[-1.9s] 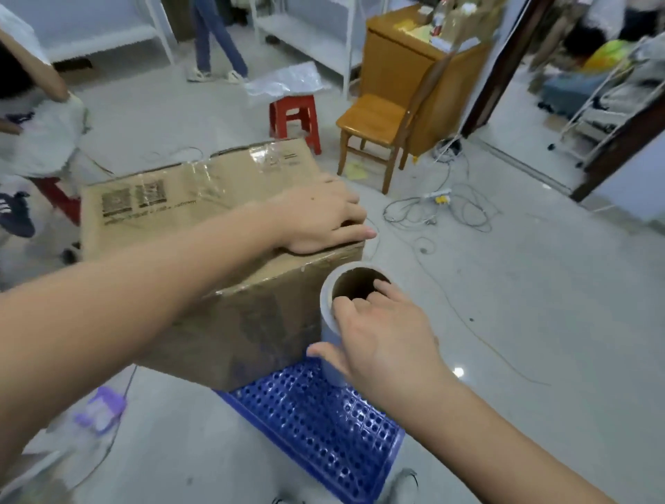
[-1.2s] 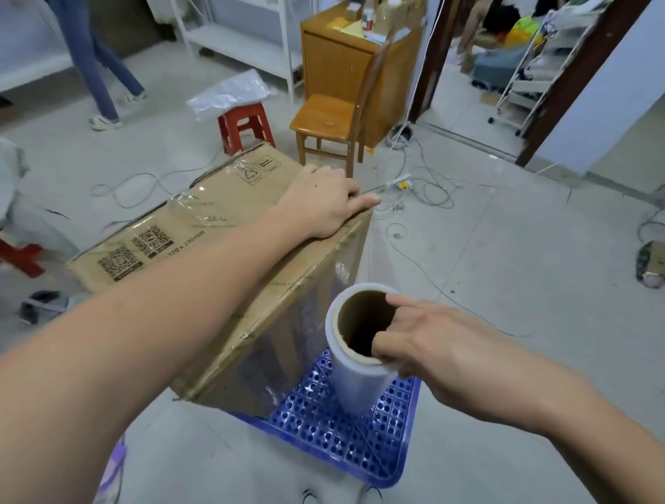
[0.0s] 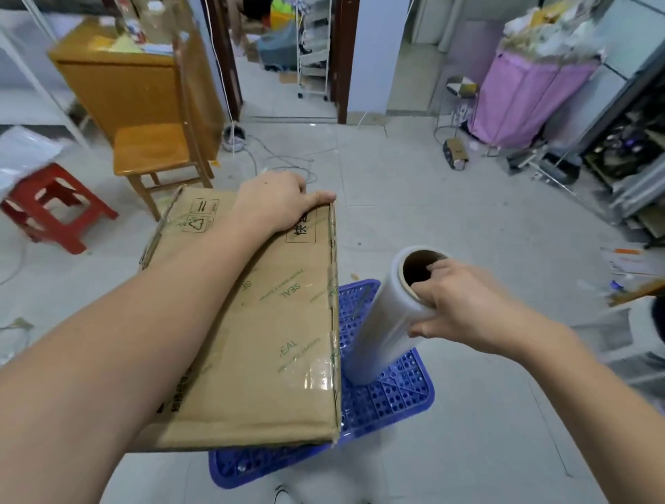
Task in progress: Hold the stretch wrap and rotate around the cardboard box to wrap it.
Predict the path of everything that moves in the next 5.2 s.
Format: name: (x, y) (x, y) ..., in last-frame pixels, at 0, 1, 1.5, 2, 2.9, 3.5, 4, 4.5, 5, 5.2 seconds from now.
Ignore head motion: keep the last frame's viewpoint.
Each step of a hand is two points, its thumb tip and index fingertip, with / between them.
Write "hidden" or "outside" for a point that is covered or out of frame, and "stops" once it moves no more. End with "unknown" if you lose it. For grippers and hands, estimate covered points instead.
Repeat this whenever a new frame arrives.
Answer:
roll of clear stretch wrap: (391, 312) (383, 337) (412, 332) (431, 334) (469, 346) (476, 361) (449, 348) (442, 332) (481, 385) (489, 399)
brown cardboard box: (249, 317) (264, 322) (283, 329) (290, 333) (282, 336) (285, 332) (282, 330) (280, 328) (310, 325) (327, 321)
left hand: (336, 193)/(295, 205) (337, 190)/(292, 211) (326, 180)/(282, 205) (325, 179)/(282, 206) (306, 195)/(279, 211) (310, 188)/(274, 212) (316, 189)/(285, 201) (311, 186)/(286, 198) (310, 182)/(271, 206) (312, 184)/(268, 204)
right hand: (404, 326)/(437, 307) (376, 371)/(406, 347) (446, 360)/(433, 357) (465, 352)/(466, 356) (495, 368)/(543, 363) (514, 401)/(558, 396) (476, 379)/(496, 365) (428, 360)/(478, 341) (490, 411)/(534, 389) (501, 426)/(541, 403)

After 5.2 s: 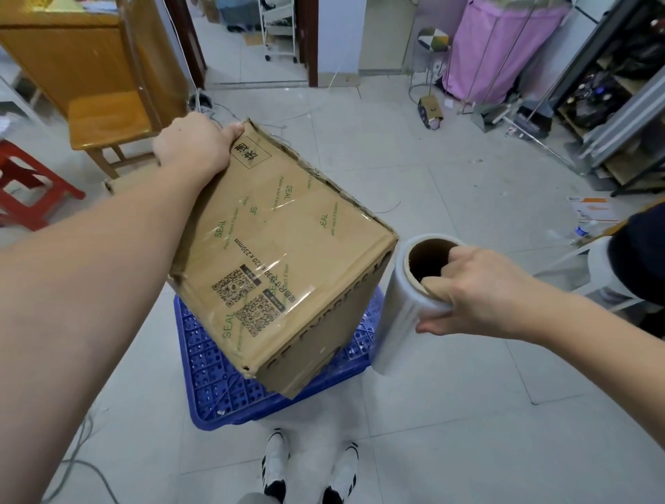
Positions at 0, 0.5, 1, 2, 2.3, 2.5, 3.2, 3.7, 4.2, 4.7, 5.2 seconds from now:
roll of clear stretch wrap: (412, 301) (416, 299) (408, 300) (343, 362) (343, 370) (356, 358) (325, 394) (236, 442) (135, 456) (104, 414) (87, 380)
brown cardboard box: (279, 260) (264, 259) (254, 264) (262, 271) (262, 271) (252, 269) (251, 266) (250, 269) (244, 271) (236, 271) (208, 276)
left hand: (246, 120)/(208, 145) (222, 125)/(187, 154) (207, 154)/(201, 167) (223, 147)/(211, 163) (219, 148)/(209, 152) (218, 164)/(220, 121) (220, 163)/(234, 142) (218, 164)/(231, 142) (215, 164)/(228, 140) (209, 161)/(224, 139) (192, 177)/(226, 143)
right hand: (421, 322)/(455, 298) (409, 313)/(451, 292) (402, 292)/(446, 286) (346, 393)/(385, 376) (327, 362)/(378, 364) (347, 341)/(396, 360) (327, 395)/(347, 438) (251, 478)/outside outside (117, 442)/(104, 448) (98, 375)/(76, 420)

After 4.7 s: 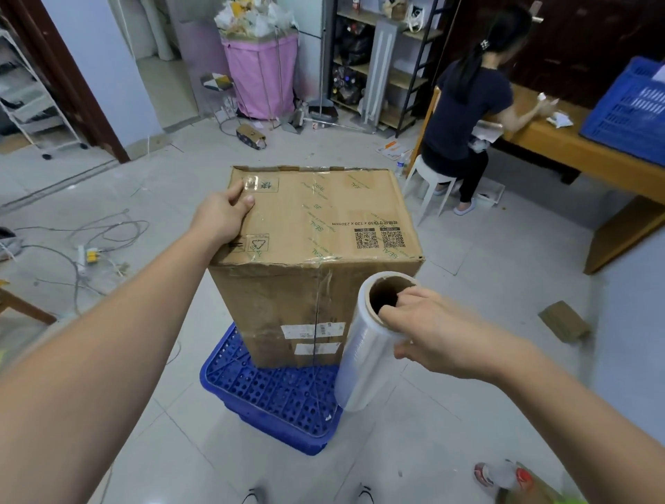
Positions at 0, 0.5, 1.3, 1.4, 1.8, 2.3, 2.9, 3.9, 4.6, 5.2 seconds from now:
roll of clear stretch wrap: (370, 338) (335, 343) (297, 358) (286, 346) (246, 334) (244, 333) (240, 322) (212, 308) (178, 299) (145, 291)
brown cardboard box: (310, 262) (307, 268) (298, 269) (296, 266) (276, 257) (260, 252) (262, 249) (248, 233) stops
left hand: (250, 194)/(239, 179) (267, 201)/(241, 181) (264, 202)/(237, 181) (260, 200)/(238, 180) (252, 202)/(244, 180) (205, 204)/(245, 185) (225, 206)/(256, 192) (231, 213)/(266, 197) stops
right hand: (389, 345)/(400, 332) (333, 341)/(368, 343) (285, 324)/(308, 322) (289, 333)/(302, 331) (263, 336)/(263, 324) (254, 306)/(272, 314) (243, 292)/(266, 304) (210, 318)/(209, 328) (194, 283)/(191, 306) (151, 289)/(162, 288)

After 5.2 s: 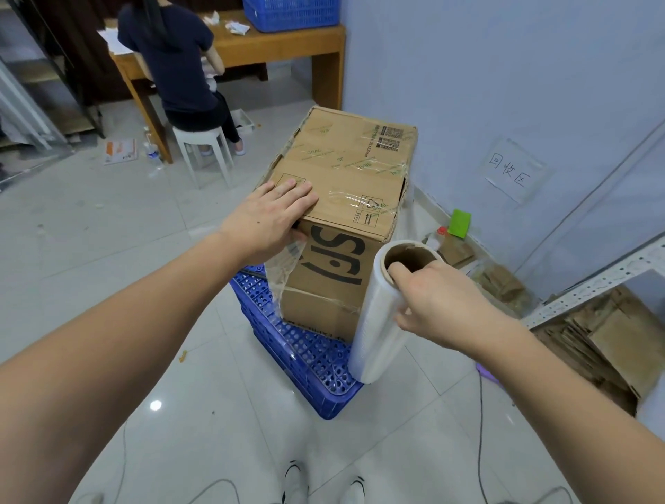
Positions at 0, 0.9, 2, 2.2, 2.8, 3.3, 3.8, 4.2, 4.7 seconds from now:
roll of clear stretch wrap: (384, 310) (312, 311) (318, 327) (318, 324) (283, 310) (267, 310) (272, 309) (265, 308) (265, 308)
brown cardboard box: (338, 220) (332, 219) (348, 227) (348, 222) (345, 215) (341, 215) (334, 214) (337, 215) (319, 209)
left hand: (306, 230)/(315, 189) (312, 236)/(326, 187) (343, 256)/(347, 206) (341, 255)/(337, 211) (357, 249)/(392, 212) (357, 252)/(386, 219) (333, 244)/(369, 220) (337, 243)/(370, 221) (291, 198)/(297, 204)
right hand: (385, 304)/(398, 285) (306, 321)/(338, 307) (313, 303)/(344, 313) (322, 306)/(340, 310) (284, 318)/(296, 324) (275, 315)/(284, 319) (275, 306)/(290, 308) (262, 322)/(273, 319) (264, 299)/(293, 299)

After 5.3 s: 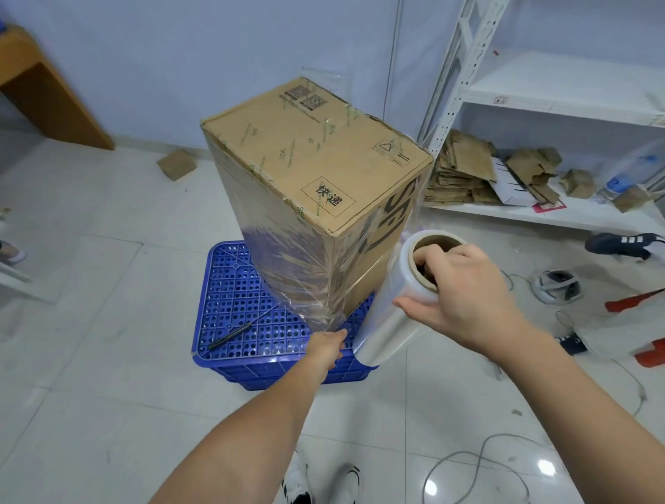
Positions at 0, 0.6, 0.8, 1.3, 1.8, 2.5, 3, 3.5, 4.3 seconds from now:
roll of clear stretch wrap: (401, 298) (410, 285) (409, 281) (404, 278) (408, 284) (414, 313) (414, 317) (415, 316) (413, 321)
left hand: (343, 331)/(343, 341) (343, 324)/(335, 331) (352, 328)/(346, 338) (354, 347)/(342, 340) (349, 355)/(343, 360) (363, 237)/(392, 160) (365, 213)/(386, 168) (355, 226)/(391, 169) (379, 224)/(390, 172)
right hand: (399, 300)/(423, 275) (399, 300)/(420, 273) (400, 293)/(419, 267) (401, 290)/(419, 265) (402, 289)/(420, 266) (400, 305)/(435, 289) (415, 299)/(430, 294) (404, 299)/(430, 292) (379, 290)/(422, 283)

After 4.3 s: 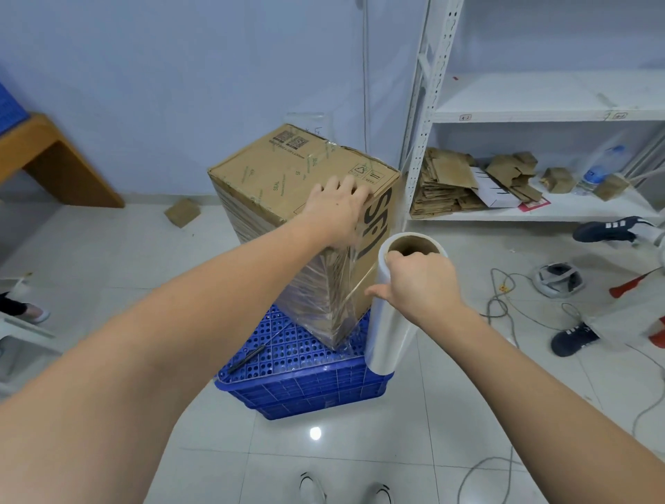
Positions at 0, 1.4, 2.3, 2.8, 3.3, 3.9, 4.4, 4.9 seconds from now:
roll of clear stretch wrap: (397, 304) (301, 321) (272, 307) (227, 299) (227, 297) (234, 297) (234, 283) (181, 283)
brown cardboard box: (310, 229) (283, 218) (260, 209) (258, 214) (252, 211) (256, 215) (218, 192) (208, 189)
left hand: (361, 232)/(364, 189) (362, 221)/(376, 182) (308, 246)/(343, 211) (314, 249)/(348, 215) (281, 232)/(316, 201) (287, 235)/(321, 203) (214, 219)/(268, 203) (208, 211)/(235, 197)
right hand: (366, 283)/(400, 272) (313, 336)/(314, 318) (272, 304)/(287, 310) (225, 316)/(235, 312) (222, 276)/(246, 289) (234, 304)/(241, 290) (235, 282)/(236, 293) (176, 283)/(182, 306)

